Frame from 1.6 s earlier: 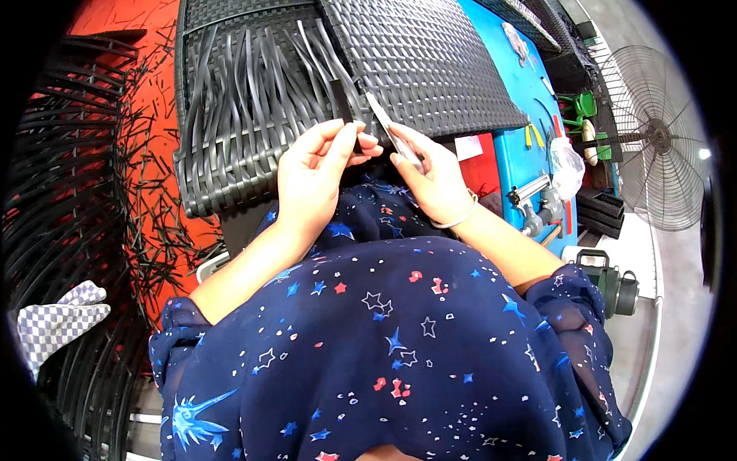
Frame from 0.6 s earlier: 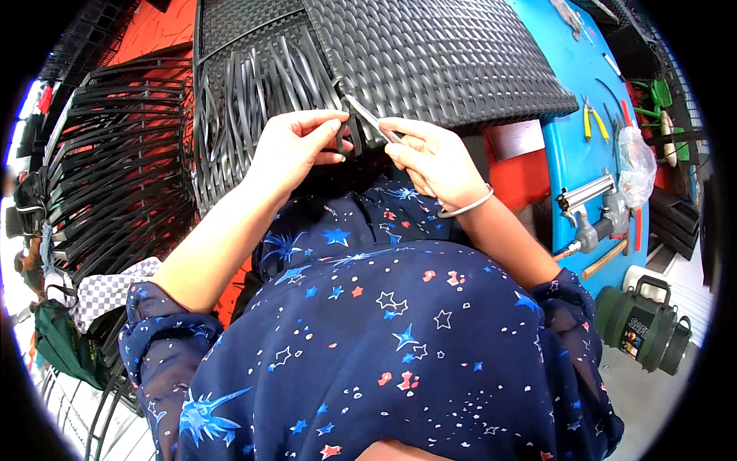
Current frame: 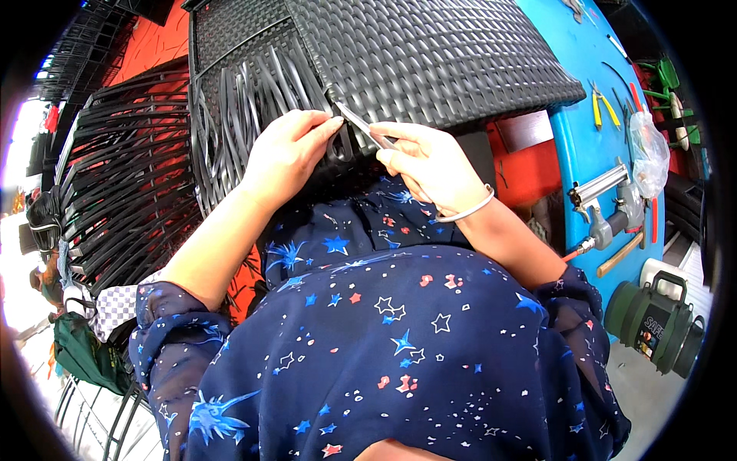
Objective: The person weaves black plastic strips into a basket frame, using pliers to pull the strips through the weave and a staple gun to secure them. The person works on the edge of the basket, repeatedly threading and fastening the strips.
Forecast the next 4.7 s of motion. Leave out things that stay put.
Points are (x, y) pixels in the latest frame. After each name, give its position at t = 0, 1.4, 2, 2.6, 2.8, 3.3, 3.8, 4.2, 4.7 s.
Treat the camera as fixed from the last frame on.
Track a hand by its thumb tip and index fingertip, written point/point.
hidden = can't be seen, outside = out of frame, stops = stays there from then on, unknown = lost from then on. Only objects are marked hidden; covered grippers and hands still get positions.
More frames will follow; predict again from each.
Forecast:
silver metal needle-nose pliers: (371, 133) (367, 126) (392, 87) (415, 100) (419, 96) (393, 114) (365, 134) (377, 129) (384, 127)
single black plastic strip: (343, 129) (330, 120) (334, 115) (321, 127) (320, 117) (327, 128) (334, 126) (349, 129) (357, 127)
left hand: (325, 142)/(338, 120) (320, 129)/(325, 118) (322, 121)/(323, 113) (308, 129)/(314, 113) (306, 125)/(314, 105) (311, 137)/(317, 119) (319, 141)/(327, 120) (338, 141)/(339, 127) (346, 140)/(345, 131)
right hand: (380, 157)/(370, 134) (381, 132)/(365, 123) (408, 119)/(396, 96) (427, 128)/(415, 104) (431, 124)/(419, 100) (411, 145)/(397, 121) (381, 159)/(371, 139) (389, 153)/(380, 137) (393, 139)/(384, 125)

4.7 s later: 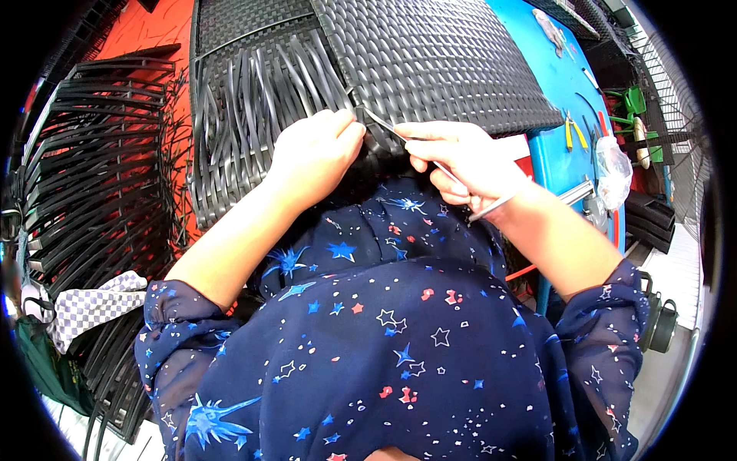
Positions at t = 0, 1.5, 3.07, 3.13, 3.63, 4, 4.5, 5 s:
silver metal needle-nose pliers: (401, 135) (388, 138) (385, 140) (385, 140) (376, 144) (374, 143) (370, 147) (366, 147)
single black plastic strip: (366, 133) (361, 135) (352, 119) (352, 120) (331, 116) (321, 124) (321, 131) (317, 130)
left hand: (353, 145)/(354, 135) (352, 142)/(355, 129) (339, 130)/(343, 115) (341, 128)/(342, 114) (337, 84)/(314, 99) (334, 95)/(301, 105) (312, 95)/(304, 104) (317, 96)/(306, 104)
right hand: (414, 147)/(397, 134) (398, 169)/(391, 141) (392, 166)/(383, 143) (391, 164)/(381, 141) (382, 171)/(373, 141) (382, 171)/(371, 148) (380, 177)/(370, 149) (377, 178)/(368, 151)

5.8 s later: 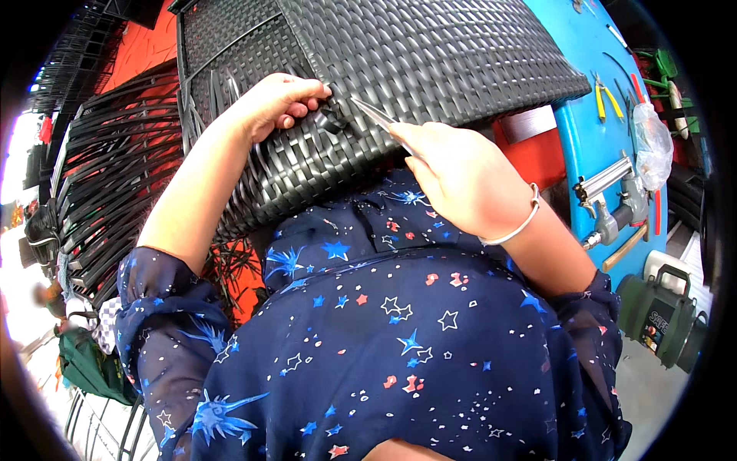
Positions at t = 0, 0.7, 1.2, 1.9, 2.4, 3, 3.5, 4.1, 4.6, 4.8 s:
silver metal needle-nose pliers: (391, 126) (385, 130) (381, 129) (377, 132) (399, 134) (412, 122) (411, 119) (593, 58) (597, 117) (597, 117)
single black plastic strip: (330, 119) (351, 120) (337, 118) (337, 117) (325, 136) (285, 77) (297, 93) stops
bunch of black plastic strips: (294, 72) (294, 72) (294, 72) (294, 72) (294, 72) (294, 72) (294, 72) (285, 122) (234, 163) (241, 188)
left hand: (325, 89)/(321, 100) (342, 90)/(335, 103) (339, 93)/(329, 106) (330, 94)/(316, 112) (314, 110)/(302, 124) (254, 28)/(255, 34) (294, 112)/(286, 90) (299, 141)/(292, 96) (272, 181)/(260, 157) (274, 192)/(273, 169)
right hand: (416, 160)/(402, 133) (416, 166)/(397, 135) (409, 161)/(387, 128) (413, 166)/(391, 137) (449, 179)/(422, 143) (441, 159)/(416, 119) (447, 159)/(422, 122) (598, 81)/(598, 63) (613, 107)/(618, 94) (569, 57)/(569, 40)

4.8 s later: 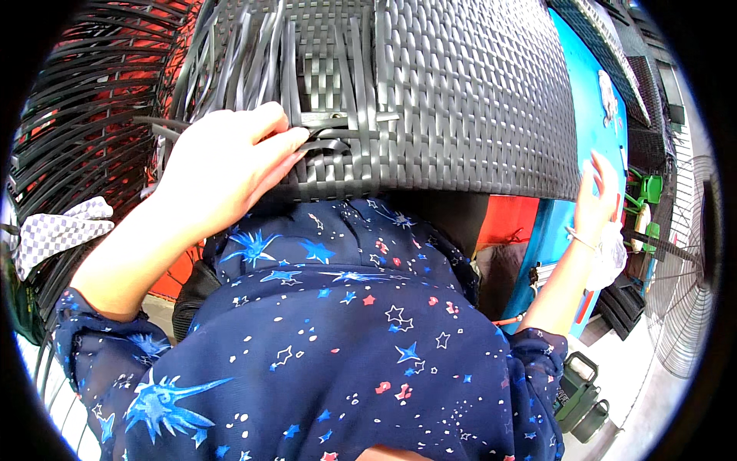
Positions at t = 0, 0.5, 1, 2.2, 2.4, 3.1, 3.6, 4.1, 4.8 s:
bunch of black plastic strips: (248, 136) (249, 152) (342, 63) (366, 74) (372, 45) (383, 48) (383, 282) (383, 255) (384, 256)
left hand: (287, 160)/(297, 135) (286, 177)/(304, 148) (138, 75)/(137, 35) (351, 154)/(357, 100) (394, 109)/(389, 92) (410, 95)/(411, 76) (363, 267)/(410, 234) (311, 184)/(376, 74) outside/(335, 51)
right hand: (585, 167)/(593, 155) (354, 124)/(347, 96) (390, 118)/(410, 77) (417, 106)/(419, 88) (419, 103)/(416, 84) (451, 104)/(445, 58) (366, 206)/(339, 163) (365, 227)/(346, 205) (365, 224)/(349, 202)

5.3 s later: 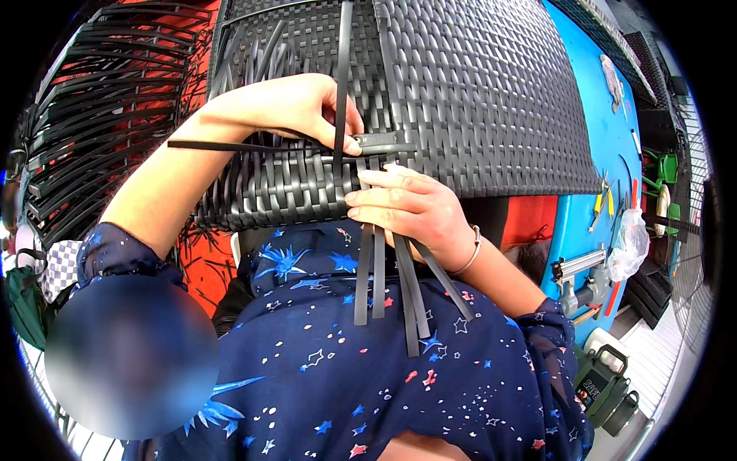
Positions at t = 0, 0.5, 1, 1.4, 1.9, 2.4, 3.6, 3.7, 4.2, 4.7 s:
bunch of black plastic strips: (394, 259) (392, 260) (399, 220) (359, 83) (359, 83) (359, 83) (360, 76) (365, 82) (388, 256) (384, 252)
short black plastic strip end: (386, 149) (387, 148) (374, 150) (394, 149) (399, 148) (376, 126) hidden hidden (393, 146) (395, 143)
left hand: (350, 157)/(349, 135) (359, 160)/(347, 142) (360, 150)/(354, 133) (356, 149)/(355, 133) (348, 152)/(357, 135) (344, 150)/(350, 136) (365, 147)/(364, 128) (362, 146)/(360, 131) (367, 152)/(361, 135) (373, 152)/(361, 154)
right hand: (378, 227)/(361, 214) (378, 227)/(362, 214) (419, 176)/(401, 147) (415, 159)/(421, 147) (427, 153)/(430, 152) (400, 125)/(394, 114) (375, 145)/(368, 91) (376, 182)/(364, 124) (378, 258)/(350, 243) (380, 258)/(354, 244)

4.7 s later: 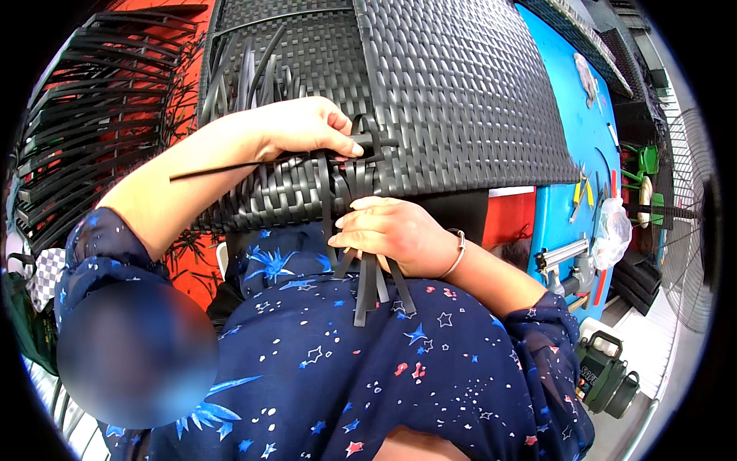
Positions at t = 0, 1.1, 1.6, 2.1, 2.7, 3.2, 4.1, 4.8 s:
bunch of black plastic strips: (368, 248) (360, 72) (346, 86) (346, 86) (346, 86) (349, 102) (367, 242) (363, 238)
short black plastic strip end: (374, 143) (364, 145) hidden hidden (363, 120) (380, 123) (365, 140) (352, 152)
left hand: (354, 155)/(343, 158) (343, 153)/(357, 144) (350, 128)/(360, 128) (336, 126)/(355, 129) (342, 135)/(357, 130) (348, 142)/(363, 127) (342, 193)/(371, 173) (345, 194)/(369, 172)
right hand: (365, 256)/(339, 242) (391, 92)/(377, 85) (379, 154)/(357, 148) (373, 154)/(360, 149) (373, 130)/(374, 124) (384, 117)/(387, 118) (385, 137)/(384, 130) (366, 149)/(372, 146)

